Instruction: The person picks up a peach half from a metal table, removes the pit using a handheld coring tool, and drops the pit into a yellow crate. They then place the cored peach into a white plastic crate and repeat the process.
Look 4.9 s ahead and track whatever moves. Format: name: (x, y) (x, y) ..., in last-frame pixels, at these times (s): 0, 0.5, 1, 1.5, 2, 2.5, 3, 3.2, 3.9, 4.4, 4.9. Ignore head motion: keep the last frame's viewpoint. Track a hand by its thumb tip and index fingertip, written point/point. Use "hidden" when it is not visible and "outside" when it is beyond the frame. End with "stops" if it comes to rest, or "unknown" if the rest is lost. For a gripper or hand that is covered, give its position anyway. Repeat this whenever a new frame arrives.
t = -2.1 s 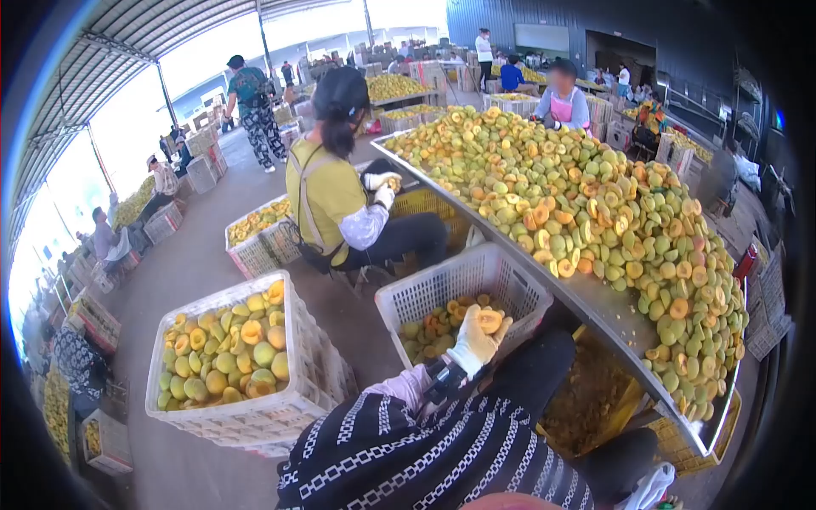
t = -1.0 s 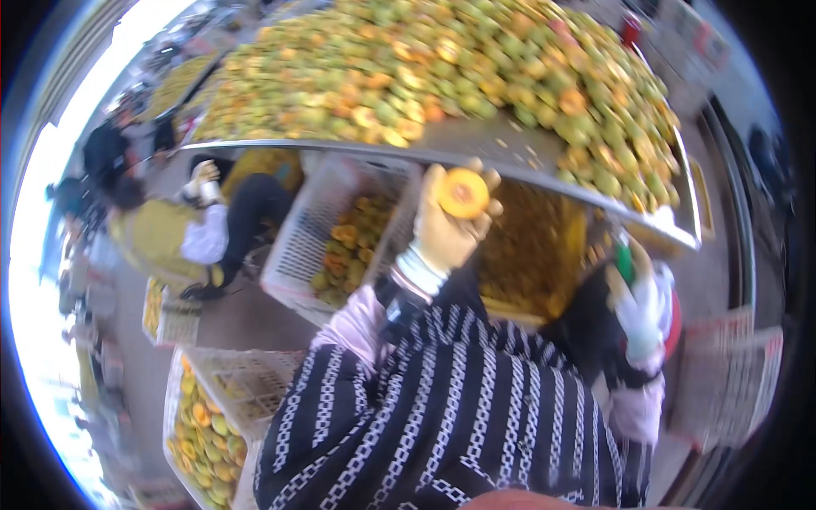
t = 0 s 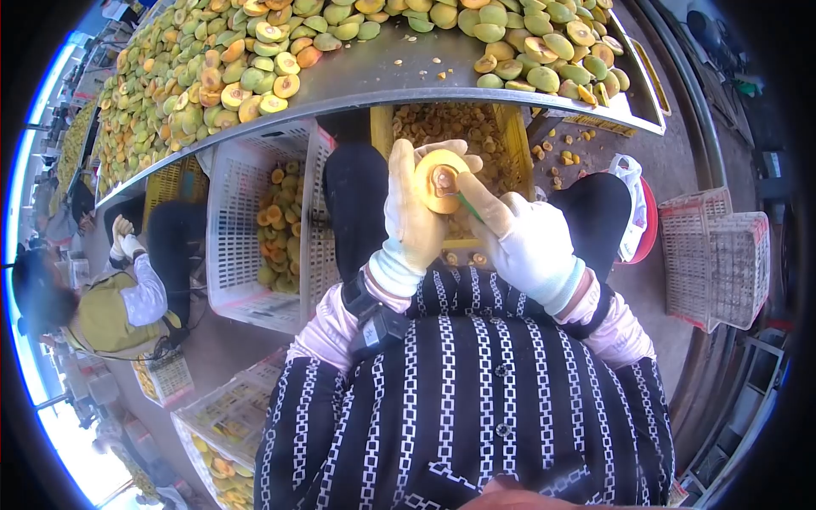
green-handled coring tool: (467, 205) (469, 229) (465, 233) (456, 221) (453, 195) (508, 175) (516, 174) (532, 178) (519, 166) (510, 185) (523, 171)
yellow-orange peach half: (441, 181) (437, 207) (444, 212) (432, 186) (433, 164) (428, 162) (460, 185) (466, 191) (483, 187) (449, 191) (439, 211)
peach pit: (442, 180) (439, 207) (441, 214) (429, 189) (431, 167) (499, 155) hidden hidden hidden hidden hidden
left hand: (394, 148)/(458, 147) (412, 150)/(464, 176) (435, 166)/(462, 206) (402, 154)/(437, 158) (403, 149)/(424, 132) (400, 152)/(423, 138) (435, 183)/(459, 156) (468, 210)/(465, 150) (488, 207)/(477, 151) (415, 162)/(460, 163) (406, 172)/(457, 188)
right hand: (478, 223)/(465, 176) (469, 251)/(456, 207) (468, 255)/(478, 233) (449, 251)/(454, 250) (446, 210)/(459, 227) (499, 192)/(508, 184) (507, 190)/(516, 169) (518, 185)/(505, 186) (497, 180)/(491, 169) (502, 193)/(505, 157) (517, 181)/(521, 153)

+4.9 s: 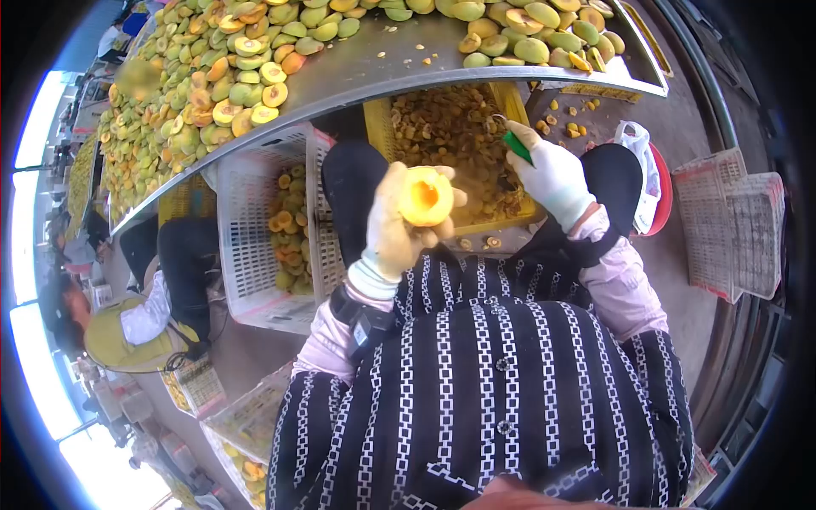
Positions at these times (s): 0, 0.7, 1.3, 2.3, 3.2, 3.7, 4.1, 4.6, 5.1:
green-handled coring tool: (515, 144) (489, 149) (503, 144) (446, 189) (425, 176) (434, 212) (431, 201) (441, 210) (411, 184)
pale yellow peach half: hidden hidden (398, 3) (406, 176) (371, 160) (381, 190) (380, 173) (402, 188) (367, 167)
left hand: (384, 161)/(443, 170) outside outside (359, 138)/(422, 140) (343, 143)/(375, 145) (372, 171)/(392, 183) (376, 155)/(396, 157) (389, 159)/(410, 168) (323, 145)/(366, 136)
right hand: (510, 156)/(511, 125) (495, 159)/(490, 142) (508, 155)/(503, 133) (462, 210)/(466, 195) (426, 202)/(427, 176) (434, 241)/(433, 218) (427, 232)/(425, 215) (437, 235)/(441, 214) (412, 218)/(394, 201)

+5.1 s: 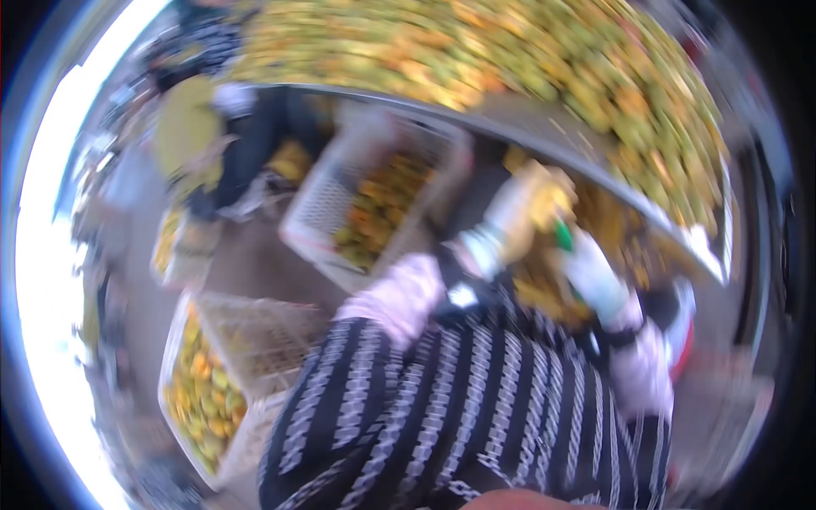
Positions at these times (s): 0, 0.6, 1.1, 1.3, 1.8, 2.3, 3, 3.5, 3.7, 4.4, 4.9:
green-handled coring tool: (562, 235) (567, 256) (558, 253) (579, 253) (611, 247) (610, 222) (620, 250) (653, 255) (706, 288) (722, 425) (696, 285)
pale yellow peach half: (551, 204) (558, 225) (555, 227) (566, 224) (553, 203) (589, 214) (578, 216) (538, 191) (402, 163) hidden hidden
left hand: (537, 168)/(562, 185) (549, 189)/(568, 206) (542, 192)/(563, 206) (554, 188)/(574, 201) (536, 173)/(560, 184) (573, 204)/(592, 192) (583, 218)/(586, 192) (536, 196)/(544, 178) (404, 157)/(403, 154) (390, 184)/(393, 183) (449, 103)/(443, 92)
right hand: (548, 257)/(542, 238) (556, 276)/(557, 282) (550, 278)/(552, 280) (569, 269)/(574, 285) (600, 247)/(597, 254) (598, 221)/(591, 219) (608, 253)/(627, 226) (645, 262)/(659, 246) (701, 285)/(704, 276) (736, 413)/(733, 414) (701, 274)/(695, 267)

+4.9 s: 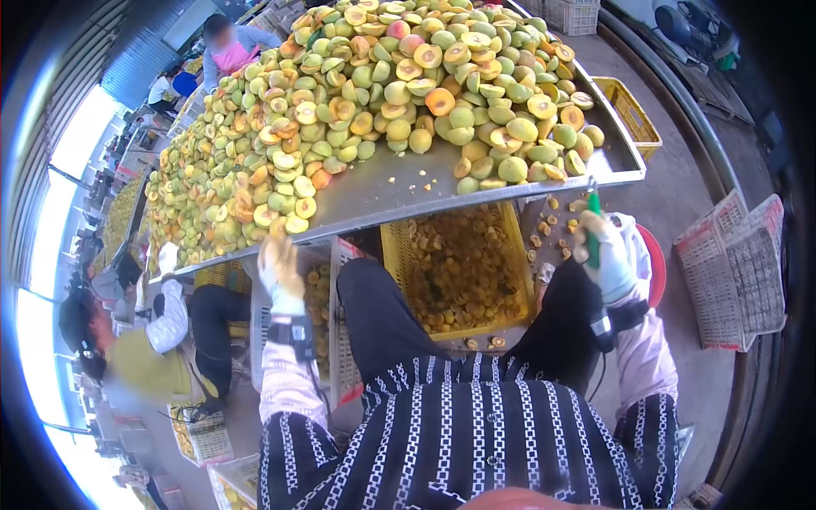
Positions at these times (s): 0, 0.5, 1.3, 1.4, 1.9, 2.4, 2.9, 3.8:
green-handled coring tool: (593, 227) (573, 219) (733, 252) (741, 272) (714, 283) (652, 258) (475, 263) (446, 286)
deep orange peach half: (440, 101) (441, 94) (437, 111) (435, 111) (433, 112) (423, 153) (371, 244) (411, 258)
peach pit: hidden hidden hidden hidden hidden hidden (371, 244) (411, 261)
left hand: (273, 245)/(269, 235) (459, 89)/(421, 75) (439, 108)/(432, 114) (433, 105)/(432, 108) (440, 106)/(423, 110) (408, 143)/(428, 136) (345, 234)/(381, 222) (369, 239)/(409, 227)
right hand: (590, 213)/(581, 209) (568, 212)/(555, 206) (747, 235)/(741, 232) (756, 259)/(751, 257) (724, 264)/(717, 259) (654, 248)/(645, 234) (472, 288)/(472, 253) (450, 299)/(440, 257)

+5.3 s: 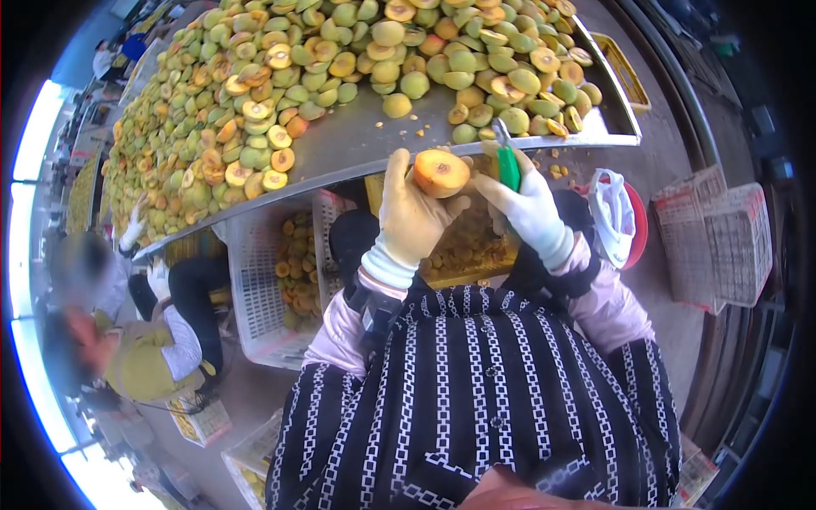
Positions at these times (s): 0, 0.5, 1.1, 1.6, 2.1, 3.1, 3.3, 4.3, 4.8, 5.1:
green-handled coring tool: (507, 163) (478, 204) (448, 220) (445, 223) (437, 230) (459, 229) (458, 237) (445, 222) (465, 219) (485, 215)
deep orange peach half: (441, 172) (403, 188) (422, 205) (427, 212) (416, 219) (436, 215) (439, 217) (431, 194) (426, 199) (416, 209)
peach pit: (442, 170) (402, 187) (426, 203) (428, 208) (417, 214) (436, 212) (438, 216) (427, 197) (458, 189) hidden
left hand: (400, 153)/(448, 150) (366, 175)/(407, 158) (389, 181)/(435, 176) (395, 183)/(441, 185) (377, 191)/(423, 194) (411, 183)/(449, 202) (410, 187)/(450, 202) (401, 183)/(420, 170) (402, 186)/(425, 190) (389, 194)/(416, 193)
right hand: (479, 181)/(484, 160) (478, 224)/(475, 177) (464, 238)/(444, 207) (472, 250)/(441, 211) (459, 257)/(433, 217) (473, 246)/(477, 230) (462, 257)/(466, 239) (442, 247)/(439, 229) (453, 239)/(453, 222) (480, 222)/(482, 231)

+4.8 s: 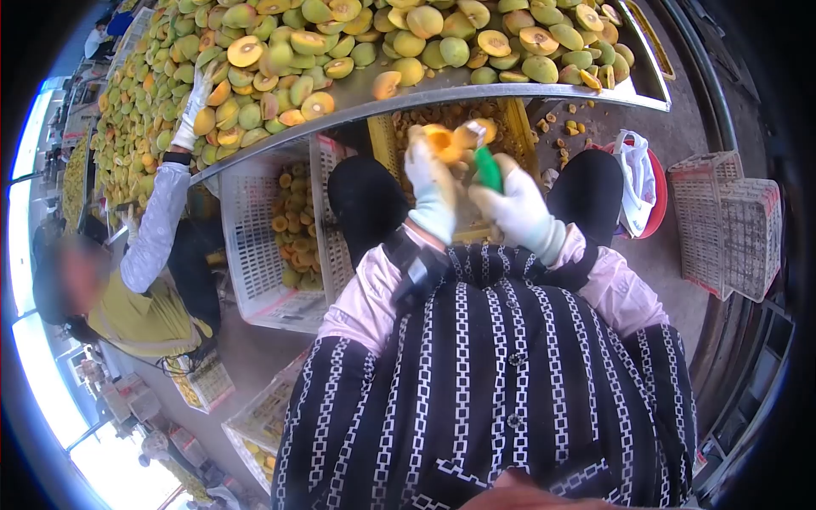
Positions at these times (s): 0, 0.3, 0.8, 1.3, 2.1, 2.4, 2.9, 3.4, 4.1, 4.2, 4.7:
green-handled coring tool: (487, 167) (510, 163) (500, 163) (511, 145) (506, 134) (521, 131) (489, 162) (502, 168) (500, 164) (489, 166) (468, 156)
deep orange peach half: (440, 143) (429, 153) (437, 179) (448, 163) (459, 169) (440, 154) (446, 156) (440, 176) (363, 191) (313, 216) hidden
left hand: (413, 127)/(439, 133) (399, 136)/(430, 135) (432, 191)/(427, 137) (453, 163)/(442, 135) (456, 165)/(461, 139) (431, 156)/(436, 128) (420, 159)/(440, 136) (402, 156)/(441, 140) (323, 179)/(355, 162) (281, 206)/(300, 193) (240, 220)/(245, 214)
right hand: (473, 189)/(472, 169) (505, 171)/(505, 181) (480, 186)/(479, 164) (493, 159)/(500, 140) (494, 155)/(492, 153) (503, 145)/(503, 131) (470, 167)/(466, 163) (493, 179)/(493, 149) (490, 173)/(492, 150) (482, 177)/(484, 157) (456, 170)/(457, 155)

